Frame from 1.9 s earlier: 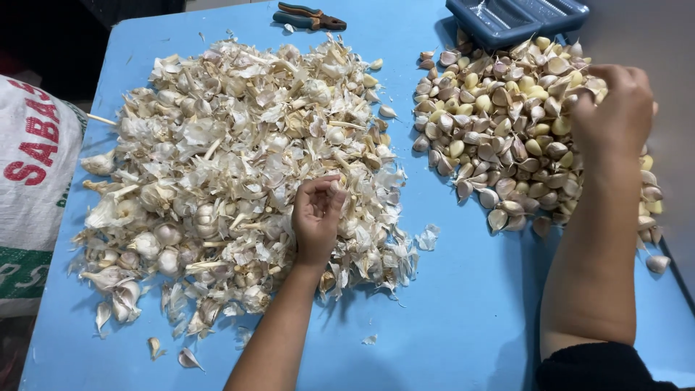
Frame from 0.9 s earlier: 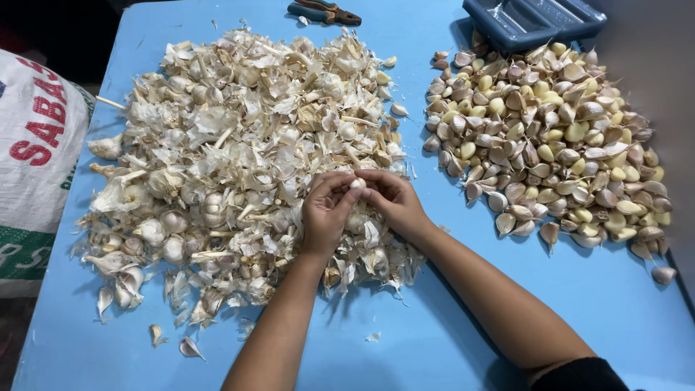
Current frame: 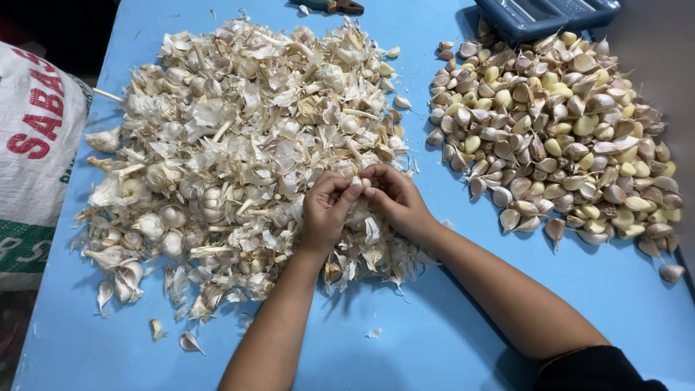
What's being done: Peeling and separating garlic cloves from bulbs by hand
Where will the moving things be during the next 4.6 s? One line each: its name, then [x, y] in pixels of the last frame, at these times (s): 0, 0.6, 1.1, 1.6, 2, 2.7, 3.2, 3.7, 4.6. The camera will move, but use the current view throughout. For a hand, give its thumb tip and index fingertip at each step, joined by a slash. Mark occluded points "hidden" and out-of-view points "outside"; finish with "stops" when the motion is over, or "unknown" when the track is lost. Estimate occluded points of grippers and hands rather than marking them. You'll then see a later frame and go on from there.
right hand: [366, 188]/[361, 172] [362, 192]/[356, 175] [367, 189]/[357, 176] [373, 185]/[364, 166] [392, 175]/[372, 167] [367, 184]/[365, 182] [378, 184]/[376, 172] [372, 187]/[382, 180] [366, 189]/[360, 175]

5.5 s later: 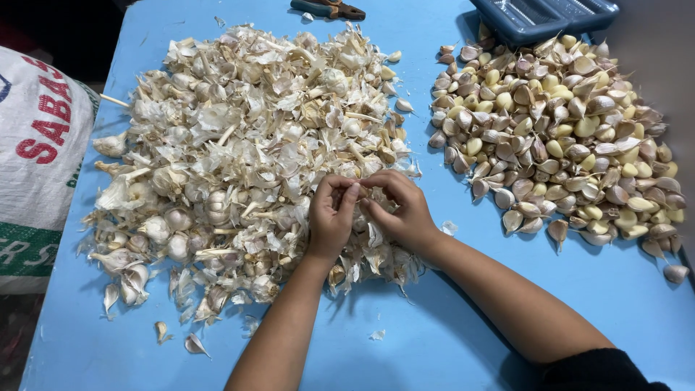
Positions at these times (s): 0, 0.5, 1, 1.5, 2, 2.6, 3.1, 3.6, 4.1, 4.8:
left hand: [355, 185]/[355, 185] [372, 195]/[362, 183] [366, 188]/[360, 194] [372, 191]/[367, 194] [366, 190]/[369, 191] [362, 191]/[363, 194] [359, 191]/[363, 193] [374, 195]/[371, 189] [375, 199]/[369, 187] [370, 190]/[366, 185]
right hand: [363, 198]/[359, 182] [382, 184]/[371, 179] [373, 189]/[365, 175] [378, 186]/[362, 171] [370, 190]/[365, 175] [367, 192]/[364, 176] [375, 186]/[366, 172] stops

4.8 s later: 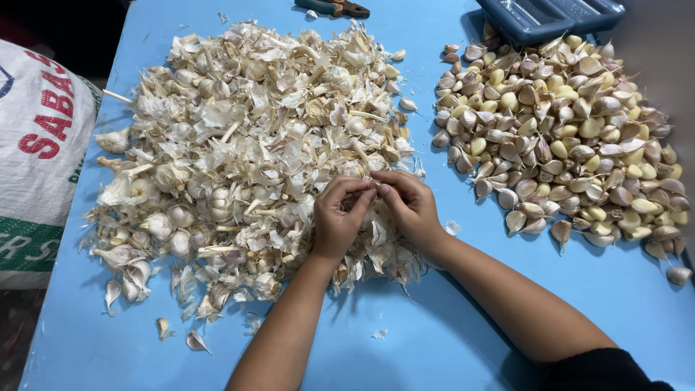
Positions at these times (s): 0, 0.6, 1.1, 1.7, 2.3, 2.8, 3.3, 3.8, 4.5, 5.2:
garlic clove: [374, 186] [375, 187] [370, 187] [370, 184] [366, 190] [377, 184] [377, 181] [374, 181] [370, 184] [386, 169]
left hand: [374, 188]/[370, 184] [370, 186]/[370, 189] [358, 181]/[359, 185] [365, 181]/[367, 183] [357, 179]/[362, 186] [366, 185]/[366, 189] [365, 187]/[369, 181] [370, 187]/[366, 184] [357, 183]/[358, 190] [366, 185]/[366, 193]
right hand: [384, 182]/[371, 170] [370, 192]/[368, 174] [372, 187]/[370, 171] [382, 182]/[371, 170] [366, 196]/[361, 174] [379, 189]/[383, 173] [377, 186]/[377, 168] [378, 182]/[369, 167] [369, 186]/[365, 171] [387, 168]/[386, 150]

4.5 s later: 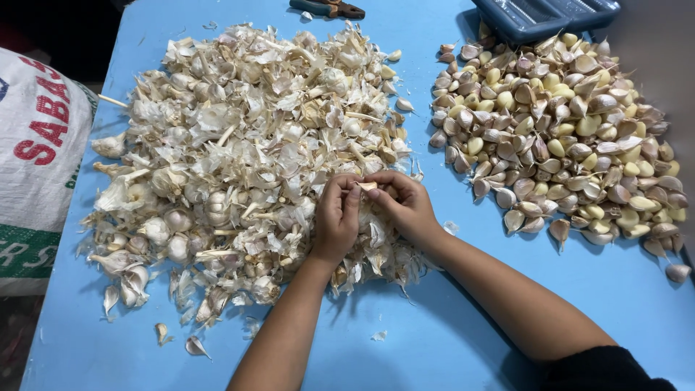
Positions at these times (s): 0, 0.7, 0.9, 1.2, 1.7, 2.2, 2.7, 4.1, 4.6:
garlic clove: [367, 186] [382, 171] [381, 174] [378, 179] [375, 182] [370, 183] [366, 186] hidden hidden
left hand: [354, 185]/[355, 192] [363, 187]/[363, 195] [360, 186]/[360, 188] [361, 186]/[361, 194] [366, 187]/[368, 179] [366, 185]/[365, 192] [362, 184]/[365, 194] [366, 191]/[369, 192] [365, 186]/[370, 187]
right hand: [366, 188]/[361, 173] [383, 169]/[382, 151] [389, 176]/[377, 168] [382, 181]/[373, 168] [385, 175]/[370, 170] [378, 188]/[373, 168] [378, 183]/[369, 173] [596, 94]/[578, 63] [379, 191]/[371, 179]

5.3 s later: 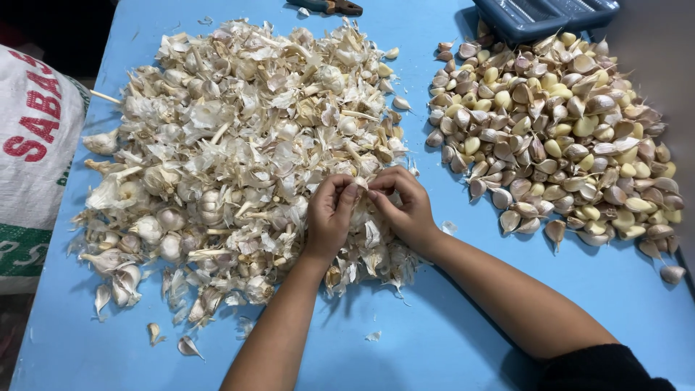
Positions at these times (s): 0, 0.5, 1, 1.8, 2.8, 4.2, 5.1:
left hand: [351, 185]/[356, 186] [360, 191]/[360, 179] [359, 188]/[361, 170] [374, 199]/[357, 186] [362, 191]/[355, 174] [361, 190]/[366, 179] [364, 192]/[360, 179]
right hand: [370, 191]/[369, 184] [370, 189]/[371, 186] [378, 184]/[376, 182] [373, 187]/[371, 187] [381, 182]/[378, 181] [373, 189]/[370, 187] [369, 196]/[368, 189]

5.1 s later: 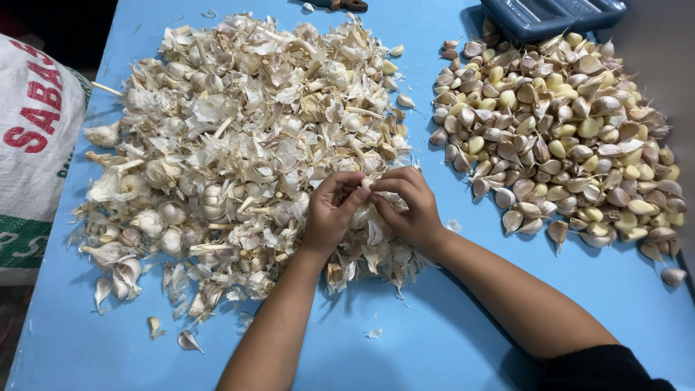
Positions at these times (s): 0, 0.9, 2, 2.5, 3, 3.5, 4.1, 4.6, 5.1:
left hand: [368, 190]/[364, 177] [376, 199]/[366, 180] [369, 190]/[368, 174] [365, 189]/[369, 175] [361, 186]/[368, 177] [367, 188]/[368, 188] [365, 185]/[366, 198] [374, 194]/[373, 185] [372, 195]/[376, 174]
right hand: [373, 193]/[373, 186] [384, 180]/[382, 183] [383, 180]/[377, 173] [385, 178]/[380, 180] [375, 186]/[372, 175] [380, 182]/[375, 173] [379, 185]/[371, 170] [468, 116]/[459, 106] [605, 86]/[606, 60]

